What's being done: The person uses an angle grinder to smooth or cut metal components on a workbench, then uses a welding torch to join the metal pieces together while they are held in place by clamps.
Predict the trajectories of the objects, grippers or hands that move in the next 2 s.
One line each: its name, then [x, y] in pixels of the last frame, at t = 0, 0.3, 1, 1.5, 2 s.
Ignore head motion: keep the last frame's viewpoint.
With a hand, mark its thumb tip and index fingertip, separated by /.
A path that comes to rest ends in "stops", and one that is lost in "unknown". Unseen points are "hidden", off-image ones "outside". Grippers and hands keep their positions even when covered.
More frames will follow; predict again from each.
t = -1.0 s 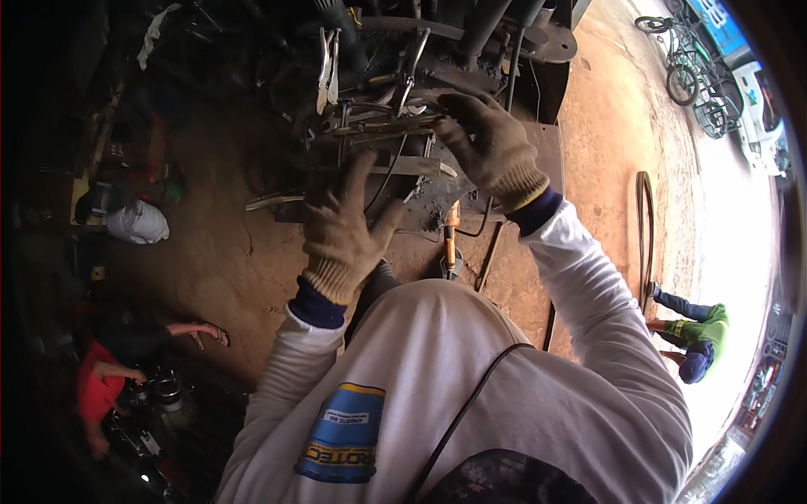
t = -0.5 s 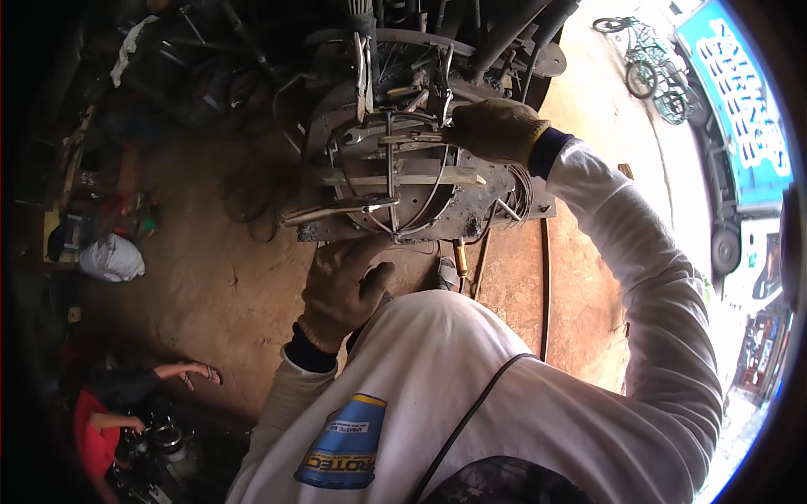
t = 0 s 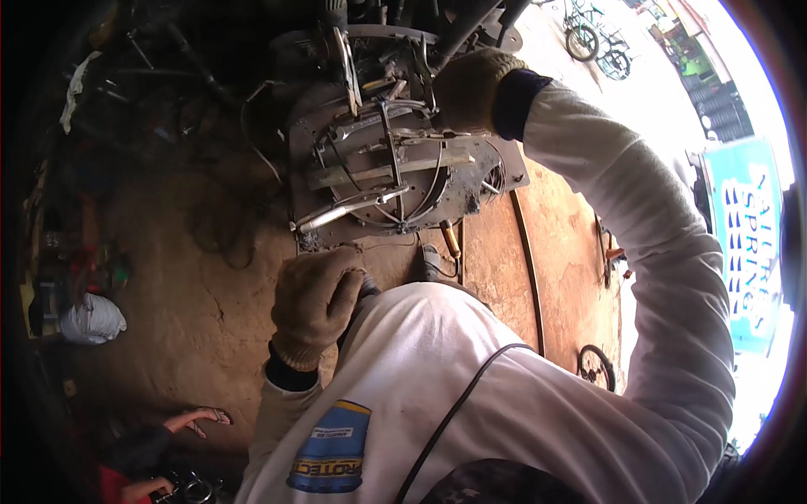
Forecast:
silver locking pliers: [421, 113] [459, 90] [506, 178] [490, 157] [519, 146]
left hand: [354, 273]/[352, 254] [328, 268]/[321, 247] [303, 232]/[304, 209] [310, 237]/[303, 214] [337, 226]/[323, 194]
right hand: [447, 107]/[458, 99] [484, 100]/[503, 78] [512, 179]/[507, 196] [496, 179]/[500, 190] [470, 206]/[475, 181]

